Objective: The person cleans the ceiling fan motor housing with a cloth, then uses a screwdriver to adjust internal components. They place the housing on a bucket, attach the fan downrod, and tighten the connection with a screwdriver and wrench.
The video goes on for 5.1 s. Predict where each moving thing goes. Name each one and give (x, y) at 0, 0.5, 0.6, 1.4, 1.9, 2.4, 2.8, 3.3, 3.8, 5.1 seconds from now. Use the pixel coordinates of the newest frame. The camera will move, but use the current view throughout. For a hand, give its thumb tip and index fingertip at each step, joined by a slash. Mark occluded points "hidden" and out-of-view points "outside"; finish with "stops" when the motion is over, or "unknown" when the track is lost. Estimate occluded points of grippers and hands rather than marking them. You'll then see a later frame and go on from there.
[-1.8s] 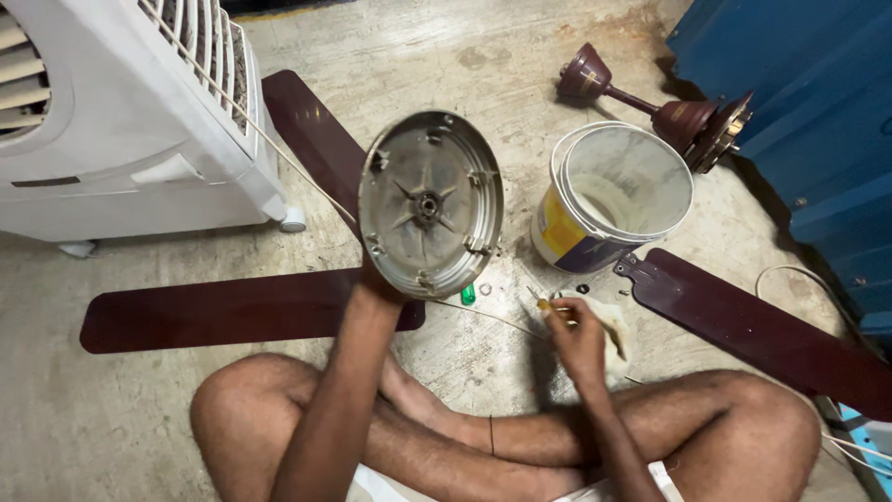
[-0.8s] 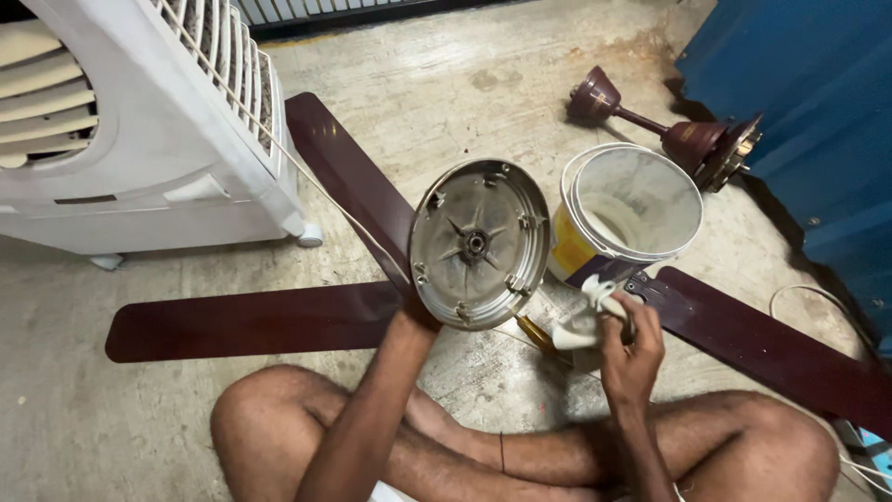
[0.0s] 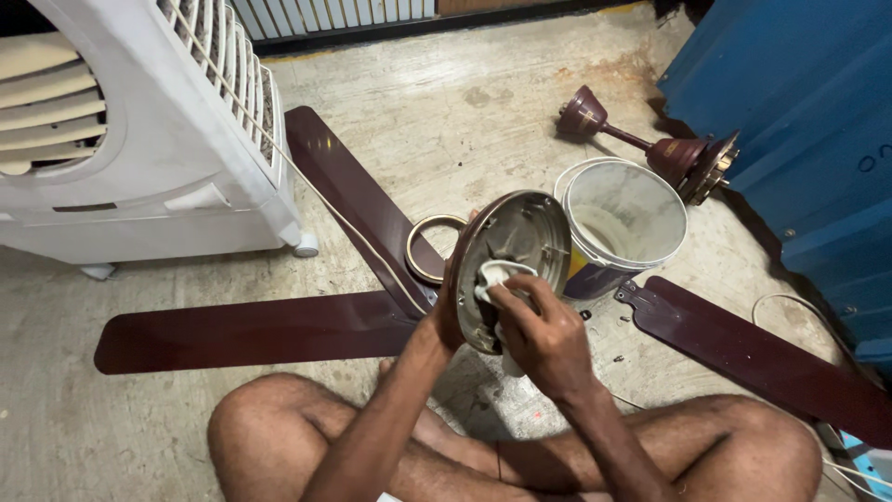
round fan motor housing cover: (511, 262) (506, 266) (509, 266) (502, 269) (555, 242) (632, 206) (645, 201) (639, 204) (643, 203) (650, 205)
stained white cloth: (499, 286) (525, 308) (520, 310) (508, 309) (554, 274) (656, 228) (656, 222) (646, 238) (648, 233) (657, 239)
left hand: (465, 234)/(511, 243) (474, 231)/(513, 244) (469, 224)/(515, 239) (472, 227)/(510, 236) (501, 209)/(544, 208) (593, 162)/(600, 166) (604, 153)/(606, 164) (595, 162)/(595, 183) (599, 159)/(594, 178) (607, 167)/(609, 166)
right hand: (500, 310)/(497, 288) (523, 273)/(526, 256) (526, 277)/(530, 267) (499, 285)/(503, 248) (548, 257)/(554, 232) (661, 207)/(664, 193) (661, 196)/(667, 184) (664, 212)/(659, 199) (665, 211)/(659, 193) (667, 214)/(655, 202)

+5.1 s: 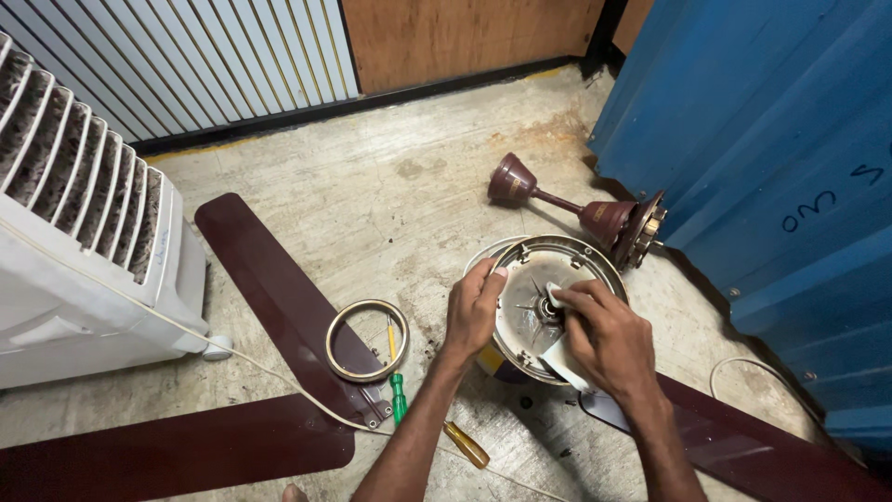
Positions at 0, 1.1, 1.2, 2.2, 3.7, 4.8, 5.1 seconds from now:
round fan motor housing cover: (553, 307) (530, 284) (516, 283) (555, 303) (541, 296) stops
stained white cloth: (562, 349) (632, 394) (646, 404) (594, 462) stops
left hand: (501, 271)/(509, 264) (466, 275)/(466, 245) (452, 276)/(453, 245) (489, 334)/(521, 323) (506, 339)/(469, 276) (372, 415)/(383, 385) (357, 400)/(373, 363)
right hand: (572, 316)/(560, 302) (654, 351)/(638, 358) (650, 351)/(632, 365) (616, 312)/(600, 311) (556, 361)/(527, 330) (627, 325)/(628, 307) (607, 360)/(598, 346)

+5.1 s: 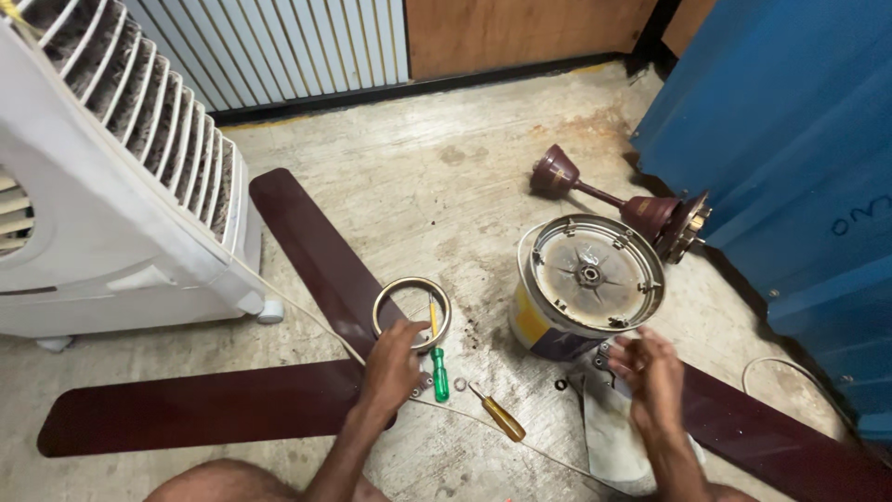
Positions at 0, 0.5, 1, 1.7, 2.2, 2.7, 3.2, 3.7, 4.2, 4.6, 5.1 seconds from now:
metal rotor ring: (411, 314) (408, 316) (454, 317) (577, 275) (588, 262) stops
left hand: (411, 357)/(426, 325) (415, 348)/(417, 339) (429, 341)/(435, 328) (530, 274)/(532, 274) (547, 249)/(536, 262) (541, 252)/(540, 252) (539, 252)/(537, 249) (549, 252)/(546, 241) (551, 244)/(539, 240) (555, 219)/(542, 226) (561, 221)/(547, 224)
right hand: (644, 340)/(635, 328) (575, 355)/(578, 350) (531, 360)/(533, 345) (633, 278)/(628, 265) (638, 256)/(646, 251) (635, 260)/(644, 253) (635, 261)/(643, 254) (632, 261)/(640, 253) (644, 255)/(641, 253) (642, 252)/(634, 265) (631, 254)/(631, 261)

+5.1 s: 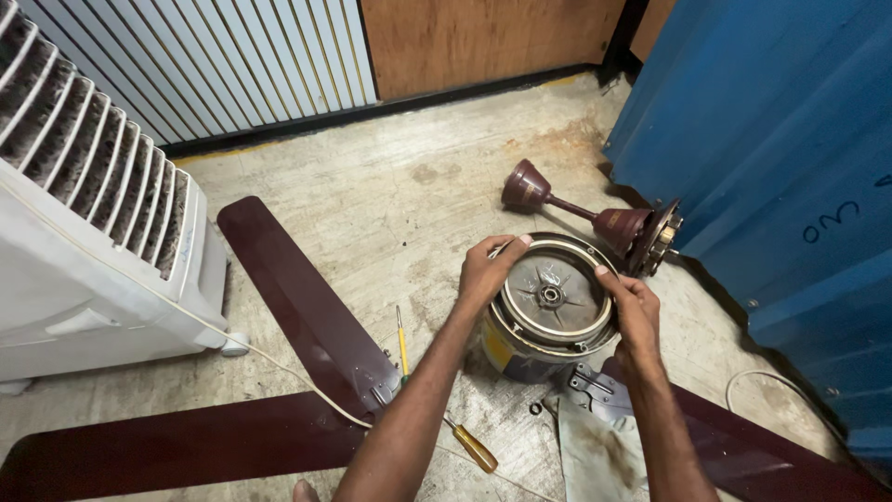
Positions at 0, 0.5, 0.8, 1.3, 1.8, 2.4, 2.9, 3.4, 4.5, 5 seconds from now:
maroon fan downrod with canopies and motor top: (595, 218) (595, 218) (595, 218) (595, 218) (595, 218) (597, 215) (590, 224) (585, 235) (705, 337) (753, 273)
left hand: (526, 242)/(514, 243) (523, 254)/(498, 244) (488, 267)/(479, 260) (548, 345)/(530, 295) (548, 362)/(549, 303) (540, 354)/(552, 305) (534, 356)/(552, 305) (537, 357)/(550, 305) (681, 331)/(675, 336) (715, 239)/(725, 243)
right hand: (603, 274)/(605, 281) (610, 278)/(606, 280) (650, 296)/(626, 299) (653, 306)/(639, 306) (667, 281)/(663, 282) (685, 244)/(677, 246) (671, 260)/(659, 275) (663, 274)/(650, 295) (792, 411)/(763, 428) (816, 408)/(765, 421)

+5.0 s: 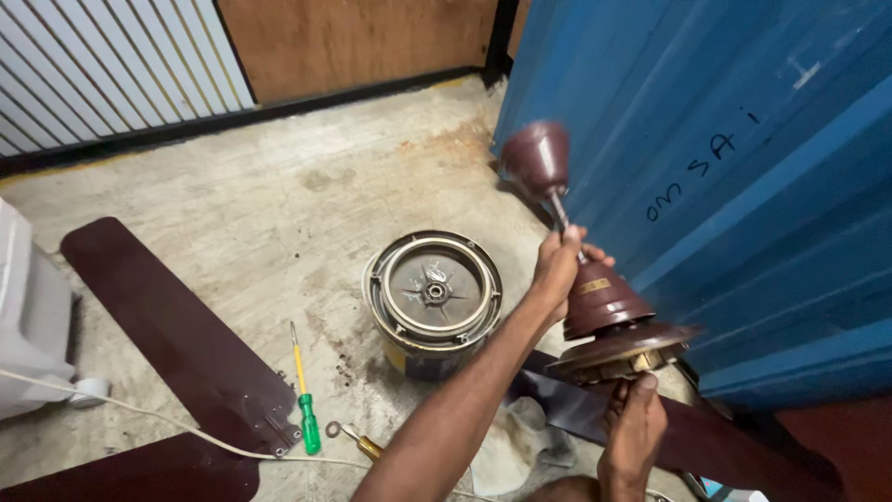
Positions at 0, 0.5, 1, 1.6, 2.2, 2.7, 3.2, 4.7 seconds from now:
maroon fan downrod with canopies and motor top: (583, 262) (471, 185) (445, 204) (428, 226) (412, 229) (418, 235) (397, 245) (371, 253)
left hand: (574, 230)/(583, 233) (473, 93)/(499, 115) (461, 151)/(481, 170) (456, 192)/(468, 202) (445, 194)/(464, 206) (455, 194)/(468, 206) (440, 206)/(462, 202) (442, 318)/(383, 227)
right hand: (655, 373)/(621, 391) (624, 364)/(564, 366) (573, 356)/(533, 366) (562, 354)/(527, 365) (552, 353)/(518, 365) (534, 351)/(508, 365) (500, 358)/(494, 360) (306, 453)/(311, 426)

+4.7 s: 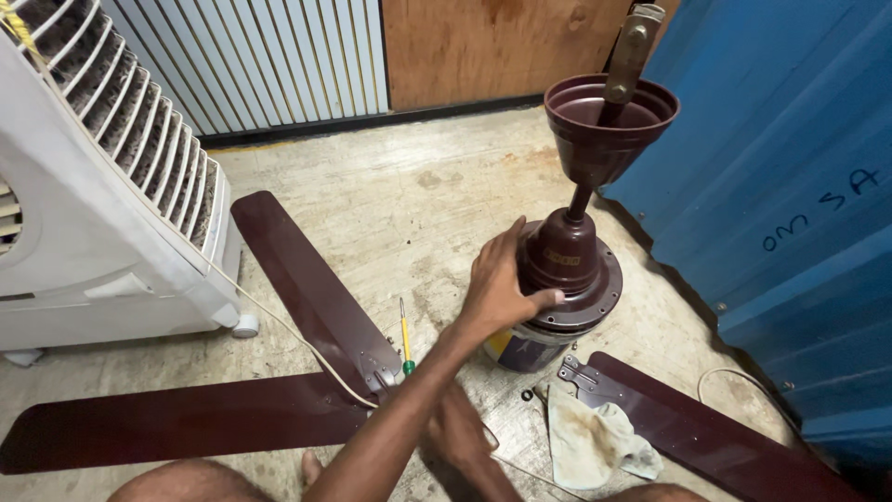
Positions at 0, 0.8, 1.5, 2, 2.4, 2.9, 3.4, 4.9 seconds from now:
maroon fan downrod with canopies and motor top: (576, 213) (564, 217) (559, 219) (561, 227) (564, 221) (566, 215) (559, 223) (561, 215)
green-handled screwdriver with yellow shaft: (406, 346) (473, 431) (682, 265) (669, 278) (662, 291) (691, 287) (709, 284) (658, 301)
left hand: (560, 302)/(516, 220) (575, 301)/(532, 220) (571, 295)/(528, 224) (600, 263)/(551, 220) (578, 231)/(548, 203) (594, 159)/(571, 133) (589, 268)/(550, 220) (561, 201)/(578, 218)
right hand: (421, 404)/(423, 384) (499, 429)/(495, 435) (600, 293)/(610, 305) (568, 316)/(593, 340) (576, 325)/(584, 351) (599, 315)/(605, 335) (599, 312)/(611, 334) (651, 337)/(664, 320)

